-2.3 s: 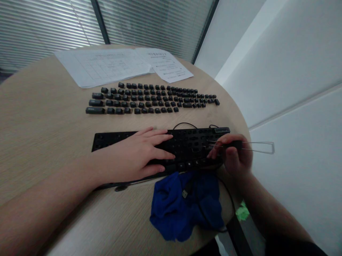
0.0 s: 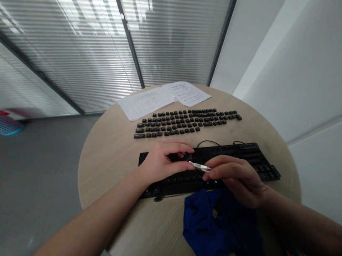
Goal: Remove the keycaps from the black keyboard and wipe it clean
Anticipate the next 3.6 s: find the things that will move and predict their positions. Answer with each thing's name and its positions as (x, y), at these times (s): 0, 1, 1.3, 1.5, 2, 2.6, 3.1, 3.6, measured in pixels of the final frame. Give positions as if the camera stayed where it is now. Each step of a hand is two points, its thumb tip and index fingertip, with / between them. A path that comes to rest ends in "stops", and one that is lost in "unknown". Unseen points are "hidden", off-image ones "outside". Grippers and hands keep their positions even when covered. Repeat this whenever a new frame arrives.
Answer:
wire keycap puller with black handle: (220, 173) (223, 181) (224, 181) hidden hidden hidden hidden (304, 123)
long black keycap: (188, 159) (196, 167) (201, 162) (213, 142) (207, 129) (202, 127) (207, 128) (207, 128)
left hand: (197, 169)/(196, 155) (196, 183)/(205, 150) (195, 174)/(203, 145) (181, 152)/(187, 146) (175, 151)/(178, 155) (176, 153)/(179, 156) (176, 153)/(179, 156) (183, 178)/(197, 167)
right hand: (222, 180)/(209, 179) (200, 172)/(194, 167) (207, 166)/(201, 164) (216, 142)/(211, 140) (209, 130)/(207, 129) (201, 127)/(199, 126) (202, 122)/(201, 121) outside/(298, 116)

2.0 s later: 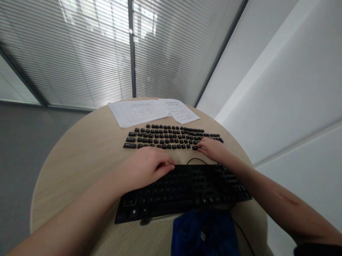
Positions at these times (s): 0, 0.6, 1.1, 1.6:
left hand: (172, 167)/(173, 171) (173, 168)/(175, 172) (173, 169)/(174, 172) (175, 197)/(189, 185)
right hand: (198, 149)/(196, 148) (192, 145)/(190, 143) (195, 141)/(194, 139) (293, 140)/(267, 147)

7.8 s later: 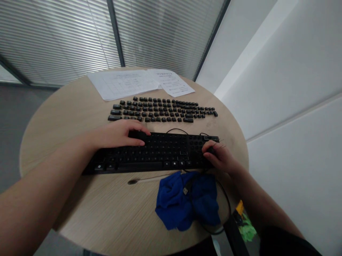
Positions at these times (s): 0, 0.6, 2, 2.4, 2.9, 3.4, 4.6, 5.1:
wire keycap puller with black handle: (212, 150) (214, 151) (190, 135) (204, 143) hidden hidden hidden (238, 138)
small black keycap: hidden hidden (168, 134) (167, 126) (178, 143) (198, 123) (196, 120) (196, 120)
left hand: (144, 143)/(149, 137) (144, 143)/(149, 137) (170, 139)/(168, 139) (170, 131)/(167, 130) (179, 148)/(181, 139) (163, 147)/(169, 136) (149, 155)/(160, 149) (146, 152)/(162, 147)
right hand: (203, 154)/(203, 155) (206, 155)/(206, 154) (193, 129)/(184, 136) (213, 141)/(191, 144) (183, 145)/(173, 139) (196, 127)/(195, 124) (202, 112)/(202, 115) (246, 122)/(232, 133)

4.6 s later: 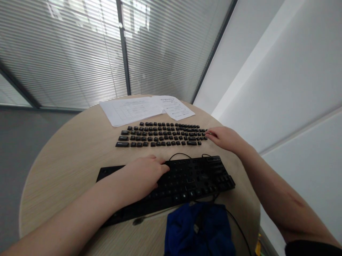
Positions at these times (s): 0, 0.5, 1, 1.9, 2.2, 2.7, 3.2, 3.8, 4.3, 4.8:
wire keycap puller with black handle: hidden (246, 163) (235, 158) (231, 167) (230, 169) (231, 172) (228, 171) (229, 172) (229, 173) (234, 174)
left hand: (157, 183)/(168, 175) (154, 180)/(170, 173) (158, 178)/(170, 169) stops
right hand: (207, 136)/(206, 138) (252, 149)/(239, 158) (241, 154)/(232, 154) (230, 163)/(226, 170) (229, 166)/(225, 172) (229, 167)/(225, 173) (226, 167)/(223, 173) (224, 170)/(225, 176) (228, 164)/(225, 172) (237, 162)/(231, 170)

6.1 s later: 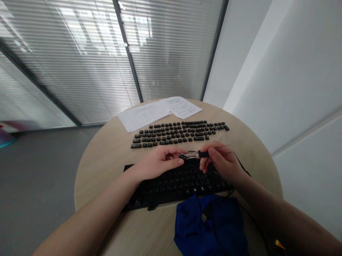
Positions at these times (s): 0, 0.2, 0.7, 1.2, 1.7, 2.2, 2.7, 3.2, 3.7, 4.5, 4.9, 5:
wire keycap puller with black handle: (204, 154) (205, 157) (212, 157) (203, 177) hidden hidden hidden hidden (243, 134) (252, 164) stops
small black keycap: (183, 157) (182, 158) (174, 145) (185, 170) (214, 132) (212, 135) stops
left hand: (185, 163)/(189, 157) (186, 165)/(186, 163) (179, 152)/(178, 150) (186, 176)/(190, 176) (175, 172)/(181, 161) (164, 175)/(176, 164) (165, 175)/(177, 165) (164, 174)/(178, 163) (166, 172)/(178, 161) (167, 169)/(177, 157) stops
right hand: (208, 149)/(200, 152) (208, 153)/(200, 156) (217, 158)/(204, 159) (191, 171)/(181, 164) (214, 138)/(211, 134) (214, 137)/(211, 135) (215, 138)/(213, 135) (213, 138)/(212, 137) (244, 127)/(233, 128) (253, 152)/(247, 166) (249, 150)/(248, 166) (248, 151)/(248, 167)

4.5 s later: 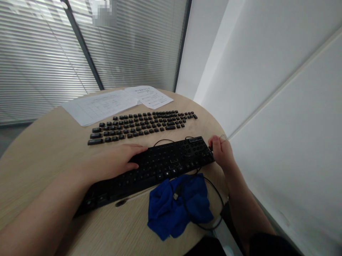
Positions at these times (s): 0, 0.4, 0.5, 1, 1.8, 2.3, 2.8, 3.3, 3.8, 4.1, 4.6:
wire keycap puller with black handle: (213, 146) (211, 146) (211, 146) (210, 148) (215, 147) (218, 145) (200, 148) (180, 159) (183, 167) (182, 167) (196, 148)
small black keycap: hidden hidden hidden hidden hidden (209, 154) (177, 149) (155, 158) (154, 163) (153, 163) (153, 151)
left hand: (136, 164)/(148, 150) (137, 164)/(148, 151) (137, 164)/(148, 151) (137, 164)/(148, 150) (142, 172)/(147, 148) (140, 172)/(149, 150) (156, 159)/(162, 144) (157, 166)/(159, 161) (159, 174)/(154, 166) (159, 174)/(151, 167) (154, 156)/(158, 151)
right hand: (213, 136)/(209, 149) (210, 135)/(210, 149) (210, 135)/(210, 149) (209, 141)/(209, 153) (213, 139)/(210, 150) (222, 134)/(215, 145) (199, 140)/(193, 151) (180, 164)/(171, 165) (183, 179)/(171, 175) (185, 182)/(169, 177) (201, 154)/(184, 154)

